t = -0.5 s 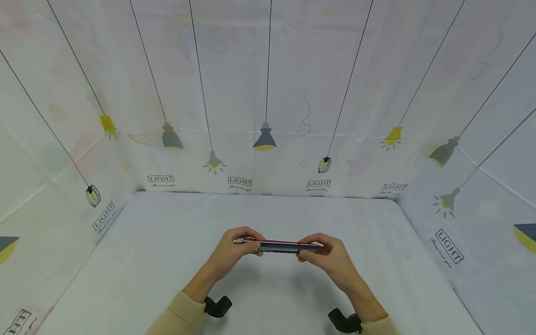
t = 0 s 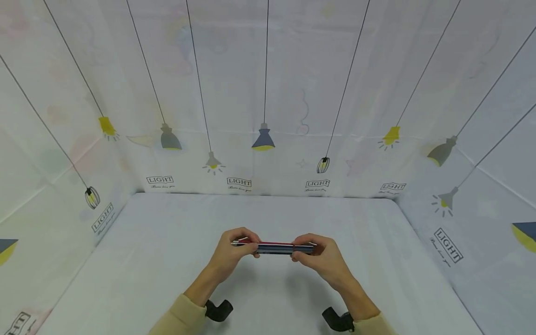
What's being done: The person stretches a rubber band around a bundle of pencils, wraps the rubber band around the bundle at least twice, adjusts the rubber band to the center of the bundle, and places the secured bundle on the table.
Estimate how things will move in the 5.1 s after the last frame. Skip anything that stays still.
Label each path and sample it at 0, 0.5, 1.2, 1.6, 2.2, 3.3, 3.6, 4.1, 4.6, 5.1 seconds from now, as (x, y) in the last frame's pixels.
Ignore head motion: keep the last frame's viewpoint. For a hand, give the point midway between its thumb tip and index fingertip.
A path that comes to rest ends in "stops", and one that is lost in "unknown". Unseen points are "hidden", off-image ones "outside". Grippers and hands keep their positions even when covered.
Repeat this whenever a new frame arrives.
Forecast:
red rubber band: hidden (291, 251) (291, 252) (289, 251) (286, 253) (285, 255) (283, 252) (282, 247) (282, 240) (281, 238)
left hand: (265, 243) (272, 244) (275, 246) (273, 245) (276, 247) (275, 249) (273, 247) (269, 243) (269, 237) (269, 235)

